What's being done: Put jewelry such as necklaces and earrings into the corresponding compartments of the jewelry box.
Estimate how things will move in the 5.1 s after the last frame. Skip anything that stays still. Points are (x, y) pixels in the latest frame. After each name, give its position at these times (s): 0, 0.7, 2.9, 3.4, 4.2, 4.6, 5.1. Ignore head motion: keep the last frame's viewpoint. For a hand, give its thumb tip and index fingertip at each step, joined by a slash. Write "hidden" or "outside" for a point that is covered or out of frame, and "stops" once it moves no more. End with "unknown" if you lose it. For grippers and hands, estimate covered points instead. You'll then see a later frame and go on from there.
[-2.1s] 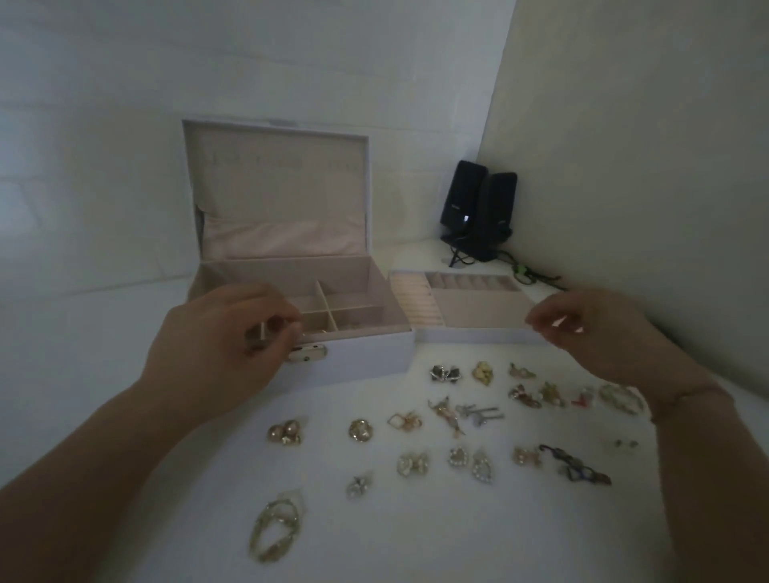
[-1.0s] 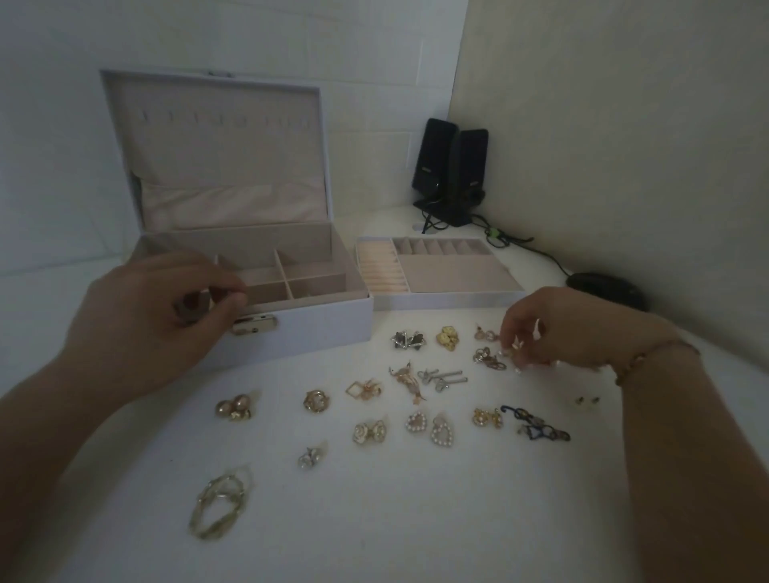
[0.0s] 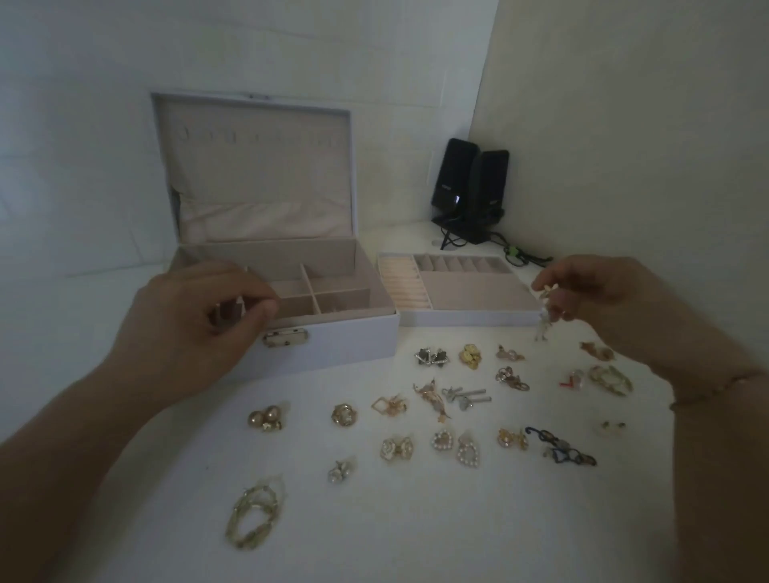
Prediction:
gold flower drop earrings: (544, 313) (334, 255) (319, 288) stops
orange drop earrings: (597, 351) hidden (598, 352) (594, 349) (595, 310) (419, 212) (356, 276)
left hand: (271, 301)/(276, 306) (209, 251)/(219, 257) unknown
right hand: (552, 293)/(536, 297) (343, 247)/(328, 241) (589, 353)/(580, 347) (597, 356)/(600, 351) (611, 286)/(606, 288) (433, 187)/(428, 185) (355, 255)/(352, 252)

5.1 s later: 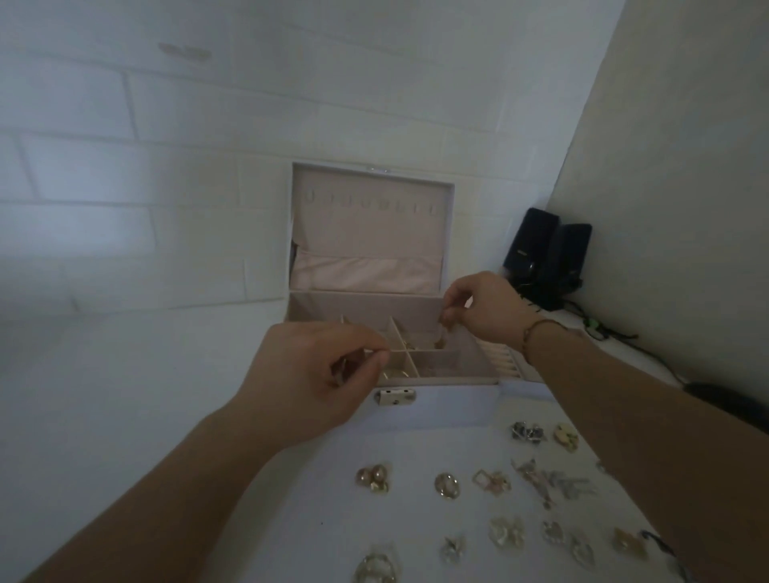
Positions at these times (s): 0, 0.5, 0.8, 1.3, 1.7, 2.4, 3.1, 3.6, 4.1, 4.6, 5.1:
gold bamboo hoop earrings: (376, 569) (376, 569) (376, 569) (376, 569) (376, 569) (376, 569) (376, 569) (376, 569) (376, 569) outside (367, 360)
left hand: (382, 350)/(386, 351) (382, 350)/(386, 354) (382, 353)/(383, 355) (390, 356)/(391, 355) (386, 356)/(388, 351) (386, 355)/(386, 347) (385, 353)/(389, 350) (380, 352)/(382, 351) (419, 498)/(417, 477) (398, 582)/(390, 558) (371, 349)/(373, 350)
right hand: (447, 316)/(445, 313) (444, 309)/(438, 309) (491, 289)/(483, 289) (565, 411)/(551, 391) (602, 421)/(579, 391) (580, 472)/(568, 457) (534, 474)/(535, 470) (530, 458)/(513, 460) (539, 456)/(516, 456) (545, 439)/(527, 447) (577, 410)/(563, 413)

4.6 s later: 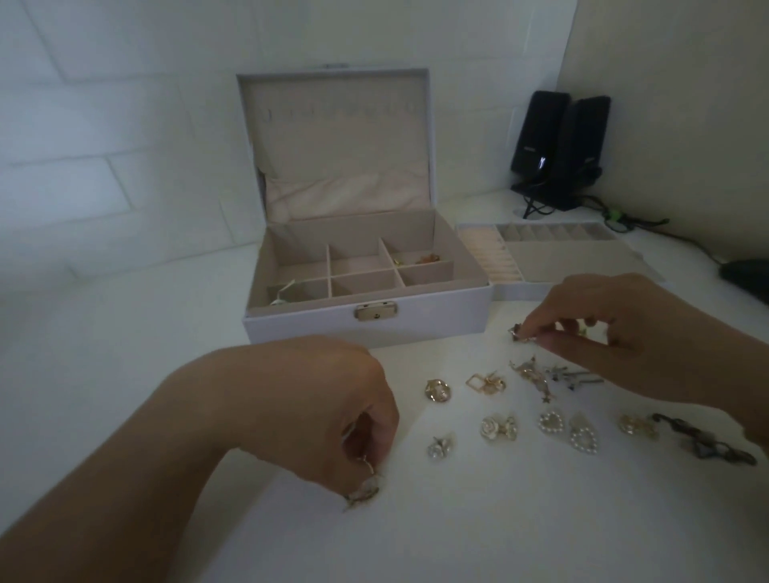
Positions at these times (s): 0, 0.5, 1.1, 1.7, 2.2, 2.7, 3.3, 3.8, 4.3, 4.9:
gold bamboo hoop earrings: (364, 483) (341, 277) (345, 271) stops
gold textured hoop earrings: outside outside outside outside hidden hidden (364, 257) (369, 268) stops
left hand: (380, 477)/(381, 459) (343, 266)/(345, 266) (357, 259)/(336, 248) (360, 230)/(352, 232) (261, 224)/(261, 240) (272, 233)/(278, 249) (268, 230)/(270, 248) (272, 232)/(275, 254) (367, 281)/(370, 280) (357, 274)/(363, 268)
right hand: (537, 332)/(517, 342) (577, 300)/(560, 304) (641, 268)/(629, 268) (734, 371)/(722, 341) unknown

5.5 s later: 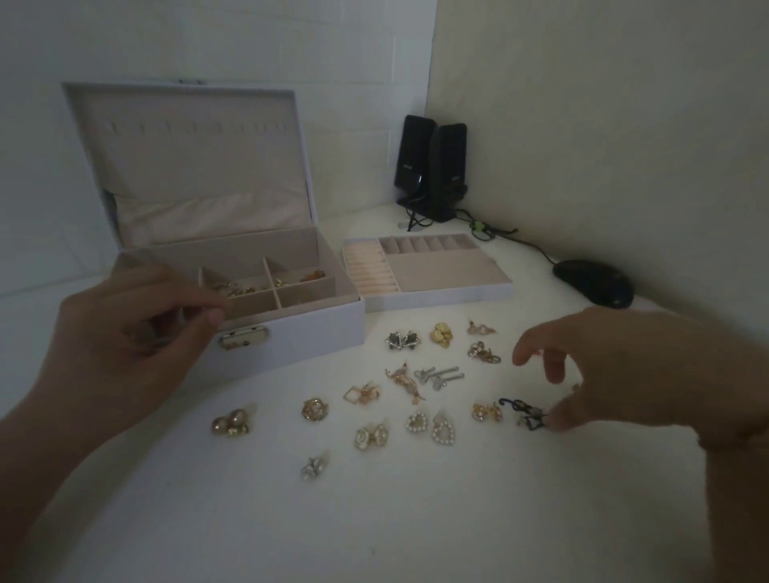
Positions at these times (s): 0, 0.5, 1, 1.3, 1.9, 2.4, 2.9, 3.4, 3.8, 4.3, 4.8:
white jewelry box: (234, 292) (234, 292) (234, 292) (234, 292) (234, 292) (234, 292) (234, 292) (234, 292) (234, 292) (219, 292) (127, 283)
long dark dangling earrings: (526, 415) (531, 409) (249, 251) (125, 285) (114, 274) (98, 258) stops
left hand: (219, 306)/(229, 302) (158, 280)/(170, 275) (54, 247)/(67, 219) (45, 264)/(59, 232) (154, 298)/(158, 295) (118, 305)/(153, 311) (193, 351)/(189, 307) (134, 287)/(169, 291) (210, 299)/(199, 301) (236, 327)/(230, 315) (199, 305)/(175, 290)
right hand: (530, 420)/(501, 360) (528, 412)/(528, 410) (280, 272)/(274, 265) (154, 282)/(134, 281) (423, 255)/(400, 245) (459, 270)/(448, 254) (473, 273)/(461, 252) (464, 269)/(458, 250) (465, 266)/(458, 255) (476, 289)/(466, 275) (499, 270)/(490, 257)

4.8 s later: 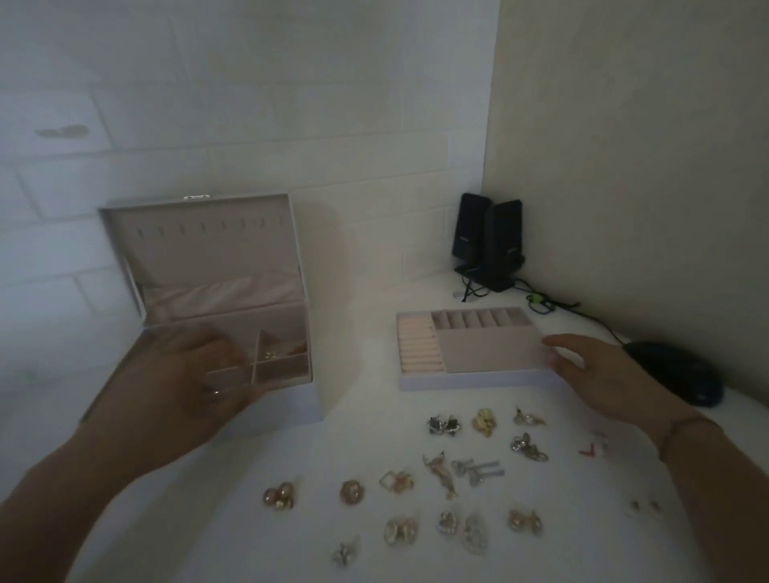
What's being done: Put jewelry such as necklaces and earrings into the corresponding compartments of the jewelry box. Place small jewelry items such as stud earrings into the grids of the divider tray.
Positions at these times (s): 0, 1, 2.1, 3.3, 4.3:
divider tray: (477, 346) (469, 365) (463, 364) stops
beige tray cover panel: (495, 349) (491, 369) (363, 354) (356, 349) (355, 350)
yellow gold stud earrings: (484, 421) (484, 421) (477, 432) (438, 353) (432, 355)
black and silver earrings: (443, 426) (443, 426) (443, 426) (443, 426) (458, 391)
left hand: (262, 391)/(247, 373) (407, 395)/(410, 391) (419, 396)/(424, 396) (410, 394)/(427, 389) (409, 393)/(425, 390)
right hand: (549, 355)/(542, 339) (542, 356)/(537, 345) (465, 413)/(472, 415) (445, 345)/(441, 347) (446, 392)/(451, 393)

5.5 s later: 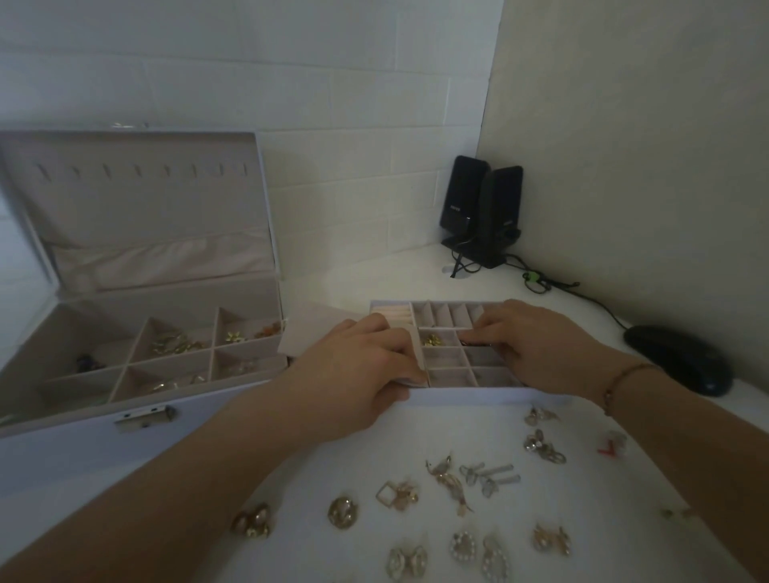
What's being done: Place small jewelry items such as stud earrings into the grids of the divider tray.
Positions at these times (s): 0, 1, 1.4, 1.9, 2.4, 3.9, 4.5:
rose gold dangling earrings: (448, 483) (433, 488) (455, 442) (525, 330) (521, 335) hidden hidden
small pale pink earrings: (541, 416) (541, 416) (541, 416) (541, 416) (541, 416) (464, 350) (433, 365)
left hand: (408, 387)/(426, 379) (410, 386)/(422, 382) (412, 387)/(424, 380) (411, 388)/(423, 384) (411, 389)/(424, 382) (409, 388)/(426, 380) (400, 380)/(410, 358)
right hand: (497, 341)/(454, 332) (431, 482)/(424, 481) (454, 430)/(446, 438) (522, 321)/(513, 326) (529, 328)/(512, 326) (464, 359)/(461, 356) (359, 492)/(342, 462)

